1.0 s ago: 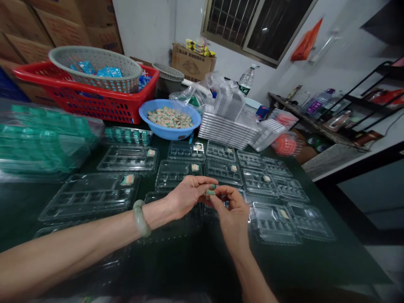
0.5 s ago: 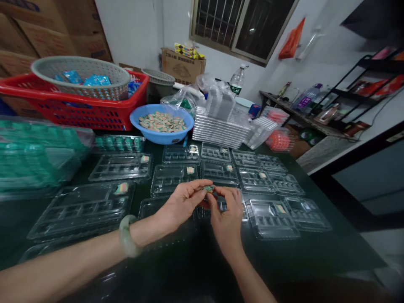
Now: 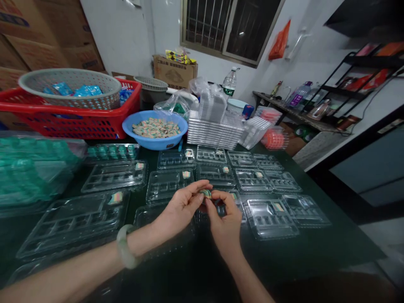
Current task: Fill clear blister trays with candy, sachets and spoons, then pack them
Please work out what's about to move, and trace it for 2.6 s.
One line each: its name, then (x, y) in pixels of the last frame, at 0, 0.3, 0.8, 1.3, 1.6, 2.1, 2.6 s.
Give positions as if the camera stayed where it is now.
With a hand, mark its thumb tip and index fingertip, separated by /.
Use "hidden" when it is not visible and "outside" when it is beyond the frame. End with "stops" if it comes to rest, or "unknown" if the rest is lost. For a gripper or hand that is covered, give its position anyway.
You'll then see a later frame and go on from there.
small green and orange sachet: (206, 194) (207, 199) (209, 202) (219, 189) (256, 154) (250, 154) (250, 152)
left hand: (208, 194)/(211, 185) (208, 196)/(206, 198) (210, 199)/(209, 200) (219, 189)/(215, 188) (201, 177)/(200, 180) (191, 177)/(192, 182) (190, 181)/(188, 184)
right hand: (210, 201)/(211, 199) (214, 199)/(212, 201) (216, 199)/(212, 203) (224, 189)/(223, 188) (254, 154)/(256, 155) (247, 153)/(248, 152) (247, 152)/(249, 151)

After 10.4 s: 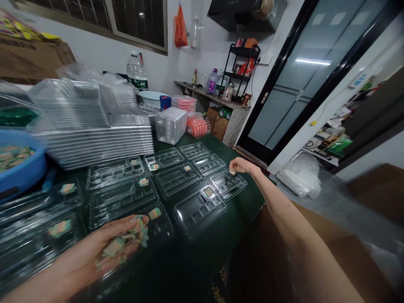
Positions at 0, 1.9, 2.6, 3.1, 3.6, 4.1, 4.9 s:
bunch of green and orange sachets: (123, 242) (123, 251) (125, 251) (137, 240) (134, 251) (127, 255) (119, 250)
small green and orange sachet: (232, 172) (231, 172) (231, 173) (229, 176) (227, 179) stops
small green and orange sachet: hidden hidden hidden hidden (129, 240) (116, 243) (102, 263)
left hand: (139, 224)/(144, 217) (141, 230)/(144, 223) (144, 230)/(146, 224) (149, 224)/(156, 219) (149, 220)/(152, 226) (142, 225)/(143, 232) (133, 225)/(128, 231)
right hand: (228, 167)/(230, 168) (234, 169)/(232, 170) (234, 172)/(231, 172) (233, 175)/(229, 173) (149, 233)/(151, 227) (146, 234)/(150, 233) (146, 236)/(150, 231)

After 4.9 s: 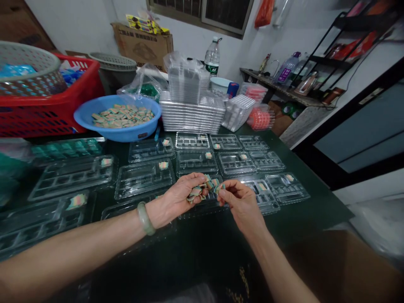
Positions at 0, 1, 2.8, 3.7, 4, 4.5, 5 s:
bunch of green and orange sachets: (199, 190) (202, 196) (198, 182) (201, 185) (205, 185) (193, 191) (190, 200)
small green and orange sachet: (220, 189) (219, 188) hidden hidden (270, 154) stops
small green and orange sachet: hidden hidden hidden hidden hidden (216, 176) (204, 195)
left hand: (209, 178)/(205, 181) (217, 181)/(212, 182) (209, 173)/(205, 171) (213, 175)/(208, 172) (217, 171)/(213, 174) (202, 175)/(208, 174) (205, 183)/(203, 194)

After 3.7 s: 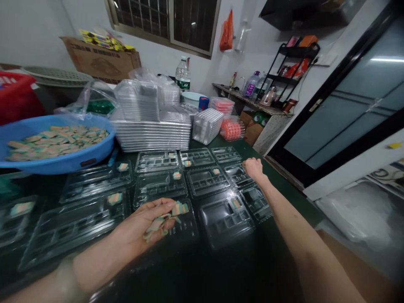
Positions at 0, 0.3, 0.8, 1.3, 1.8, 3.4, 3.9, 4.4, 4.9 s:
bunch of green and orange sachets: (162, 221) (165, 222) (147, 236) (140, 252) (140, 246) (137, 235) (136, 221) (139, 224) (142, 225)
small green and orange sachet: hidden hidden (177, 209) (158, 241) (169, 218) (212, 174) (237, 147) (232, 149) (232, 150)
left hand: (176, 206)/(172, 202) (179, 202)/(177, 204) (158, 212)/(168, 207) (161, 223)/(159, 238) (158, 217)/(165, 230) (153, 212)/(159, 214) (151, 201)/(154, 201) (150, 201)/(154, 203) (155, 204)/(158, 204)
right hand: (247, 167)/(246, 167) (211, 182)/(208, 181) (179, 210)/(180, 208) (164, 240)/(157, 245) (171, 223)/(170, 211) (215, 180)/(220, 179) (236, 142)/(238, 142) (232, 145)/(235, 144) (233, 148)/(237, 148)

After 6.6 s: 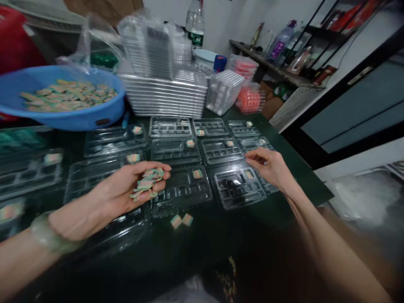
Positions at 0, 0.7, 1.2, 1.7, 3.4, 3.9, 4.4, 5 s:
bunch of green and orange sachets: (147, 183) (101, 231) (111, 232) (112, 225) hidden (140, 201) (65, 198) hidden
small green and orange sachet: (176, 221) (176, 221) (175, 222) (173, 216) (277, 166) (277, 161) (280, 170) (280, 170)
left hand: (161, 171)/(168, 169) (128, 204)/(136, 204) (133, 204)/(140, 205) (135, 201)/(141, 195) unknown
right hand: (247, 159)/(244, 157) (191, 222)/(190, 222) (181, 227)/(180, 225) (179, 221)/(177, 219) (274, 166)/(270, 168) (277, 159)/(281, 160) (254, 170)/(253, 164) (163, 259)/(155, 250)

